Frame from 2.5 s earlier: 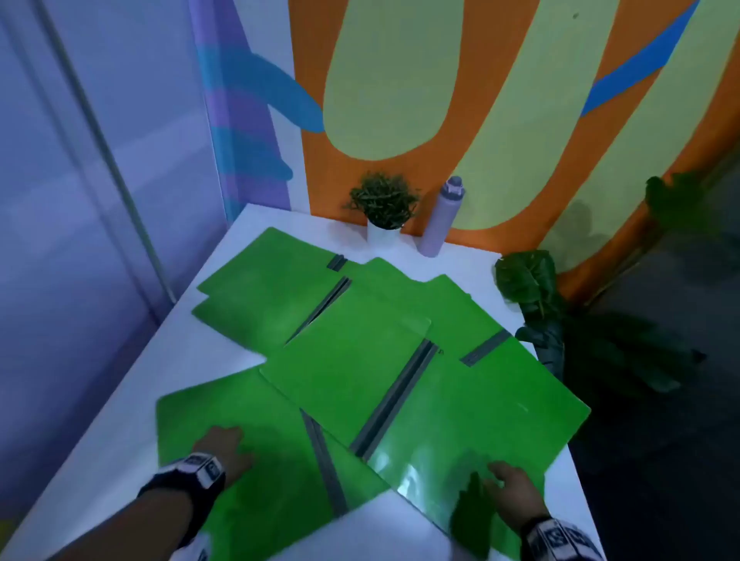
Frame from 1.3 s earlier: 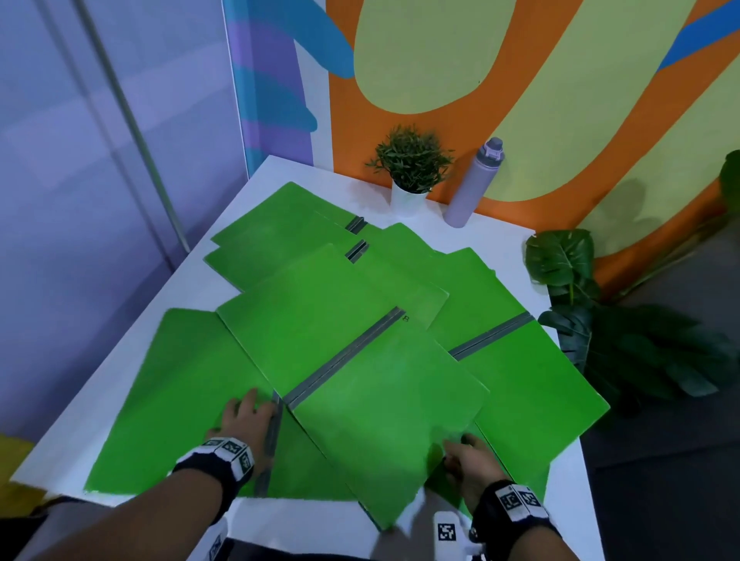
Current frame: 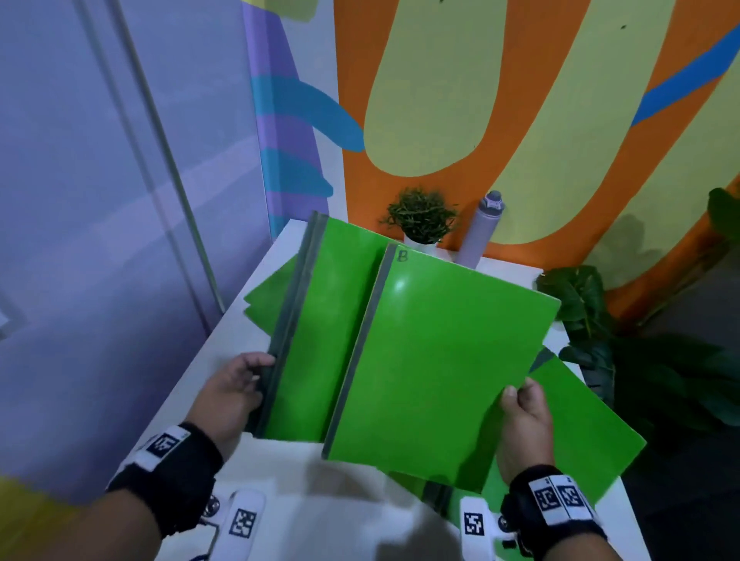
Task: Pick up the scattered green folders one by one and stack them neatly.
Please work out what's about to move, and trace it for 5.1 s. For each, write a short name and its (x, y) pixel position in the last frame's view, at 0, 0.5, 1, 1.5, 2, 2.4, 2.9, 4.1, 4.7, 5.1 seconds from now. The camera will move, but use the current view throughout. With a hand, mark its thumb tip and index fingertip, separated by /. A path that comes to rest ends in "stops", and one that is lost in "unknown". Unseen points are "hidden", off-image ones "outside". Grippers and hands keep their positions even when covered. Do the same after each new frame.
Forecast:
green folder marked B: (437, 364) (431, 377) (389, 392) (330, 361) (299, 374) (328, 400) (403, 445) (415, 382) (357, 383) (325, 380)
green folder with grey spine: (321, 324) (383, 330) (395, 315) hidden hidden hidden hidden hidden hidden hidden
green folder with grey spine: (266, 310) (266, 310) (266, 310) (266, 310) (266, 310) (266, 310) (292, 401) (337, 327) hidden hidden
green folder with grey spine: (578, 422) (578, 422) (578, 422) (578, 422) (578, 422) (578, 422) (578, 422) (578, 422) (578, 422) (525, 398)
left hand: (255, 404)/(273, 367) (328, 413)/(348, 394) (315, 392)/(323, 353) (264, 371)/(263, 369) (239, 377)/(236, 378) (266, 398)/(263, 401) (333, 437)/(326, 423) (278, 360)/(281, 344) (320, 400)/(303, 370) (288, 395)/(265, 368)
right hand: (506, 388)/(504, 389) (490, 404)/(487, 390) (451, 389)/(466, 367) (425, 427)/(429, 399) (409, 462)/(408, 423) (416, 535)/(412, 489) (461, 456)/(479, 440) (471, 408)/(483, 406) (462, 453)/(479, 412) (505, 466)/(482, 414)

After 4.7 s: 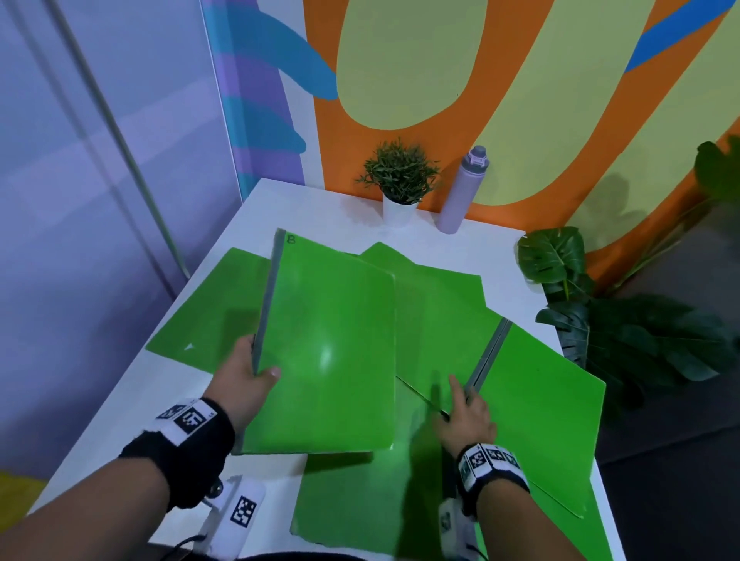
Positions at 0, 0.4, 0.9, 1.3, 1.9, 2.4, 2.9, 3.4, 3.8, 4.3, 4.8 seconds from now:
green folder marked B: (326, 349) (293, 346) (299, 304) (283, 295) (390, 231) (424, 278) (406, 270) (417, 226) (390, 239) (319, 279) (321, 266)
green folder with grey spine: (491, 364) (495, 353) (365, 268) (282, 342) (353, 331) (390, 358) (361, 355) (352, 333) (298, 351) (311, 374) (322, 367)
green folder with grey spine: (220, 312) (220, 312) (220, 312) (220, 312) (220, 312) (275, 344) (261, 368) (247, 258) (239, 388) hidden hidden
green folder with grey spine: (416, 486) (416, 486) (416, 486) (416, 486) (416, 486) (416, 486) (416, 486) (416, 486) (416, 486) (448, 456) (459, 441)
left hand: (282, 368)/(264, 337) (248, 364)/(224, 335) (263, 331)/(269, 293) (304, 360)/(274, 323) (320, 330)/(297, 283) (269, 423)/(279, 394) (259, 416)/(258, 409) (241, 309)/(243, 305) (299, 337)/(303, 343) (272, 377)/(266, 363) (275, 368)/(268, 355)
right hand: (434, 415)/(452, 375) (476, 426)/(455, 376) (438, 349)/(415, 298) (344, 430)/(319, 413) (443, 345)/(466, 327) (472, 376)/(495, 361) (457, 372)/(480, 354) (454, 363)/(476, 349) (439, 368)/(460, 342) (426, 482)/(456, 455) (474, 456)/(476, 449)

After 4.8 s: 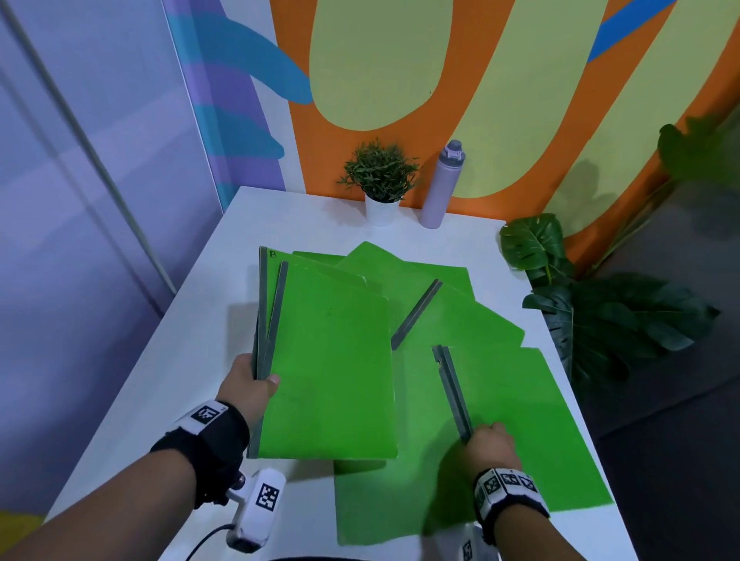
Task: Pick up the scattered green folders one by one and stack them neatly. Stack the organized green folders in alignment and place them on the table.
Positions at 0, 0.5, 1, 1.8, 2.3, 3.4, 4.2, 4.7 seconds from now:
green folder marked B: (312, 270) (268, 267) (352, 242) hidden hidden hidden hidden hidden
green folder with grey spine: (330, 368) (341, 330) (318, 391) hidden hidden hidden hidden hidden
green folder with grey spine: (462, 428) (379, 256) (399, 348) (345, 314) (279, 302) (295, 327) (411, 442) (415, 418)
green folder with grey spine: (416, 315) (416, 315) (416, 315) (416, 315) (413, 321) (399, 403) (304, 405) (282, 397)
left hand: (274, 375)/(266, 363) (285, 349)/(278, 341) (296, 383)/(298, 363) (299, 342)/(289, 321) (235, 344)/(224, 318) (247, 358)/(240, 331) (284, 435)/(255, 417) (223, 405)/(225, 394)
right hand: (476, 443)/(477, 435) (419, 334)/(418, 333) (419, 353)/(464, 314) (420, 328)/(423, 312) (383, 370)/(386, 344) (390, 406)/(382, 393) (472, 415)/(490, 402) (481, 408)/(493, 395)

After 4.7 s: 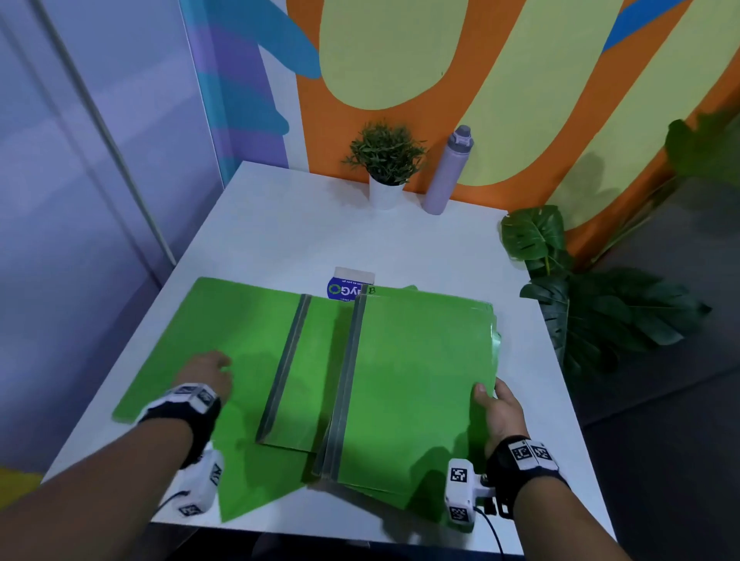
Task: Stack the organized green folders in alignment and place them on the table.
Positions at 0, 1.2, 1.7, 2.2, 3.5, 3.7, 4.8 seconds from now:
green folder with grey spine: (413, 393) (401, 398) (406, 382) (408, 317) (374, 298) (375, 304) (307, 298)
green folder with grey spine: (281, 370) (267, 355) (257, 320) (268, 245) (238, 248) (228, 249) (274, 408)
left hand: (222, 375)/(223, 365) (273, 431)/(232, 399) (258, 356)/(243, 345) (261, 323)/(240, 311) (259, 365)/(256, 311) (254, 349)/(251, 308) (257, 331)/(244, 331)
right hand: (475, 389)/(487, 378) (461, 388)/(471, 374) (466, 373)/(483, 362) (460, 342)/(457, 335) (428, 312)/(437, 316) (426, 325)/(429, 325) (409, 327)/(412, 315)

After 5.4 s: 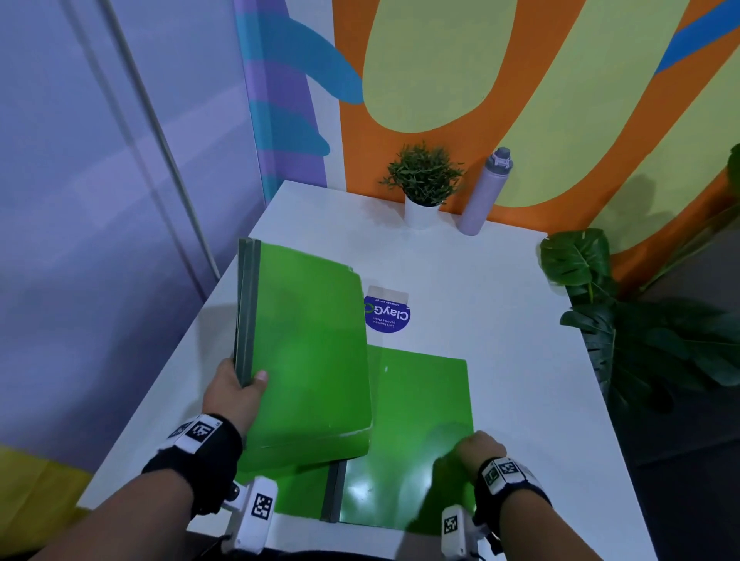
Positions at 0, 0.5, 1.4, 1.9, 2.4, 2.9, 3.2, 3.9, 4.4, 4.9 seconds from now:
green folder with grey spine: (306, 347) (302, 357) (316, 288) hidden hidden hidden hidden hidden hidden hidden
green folder with grey spine: (387, 440) (386, 428) (395, 324) (417, 311) (395, 359) (394, 367) (385, 369) (393, 369) (396, 372) (400, 335)
left hand: (264, 370)/(253, 373) (263, 376)/(250, 380) (304, 354)/(304, 337) (329, 348)/(324, 316) (332, 355)/(324, 288) (353, 328)/(331, 267) (350, 328)/(334, 289) (346, 333)/(328, 301) (349, 366)/(338, 324) (347, 317)/(332, 284)
right hand: (456, 442)/(471, 444) (457, 425)/(455, 418) (447, 339)/(461, 308) (463, 351)/(468, 327) (473, 345)/(490, 292) (473, 341)/(463, 300) (410, 320)/(409, 307) (477, 317)/(476, 302) (502, 329)/(499, 306) (472, 340)/(463, 339)

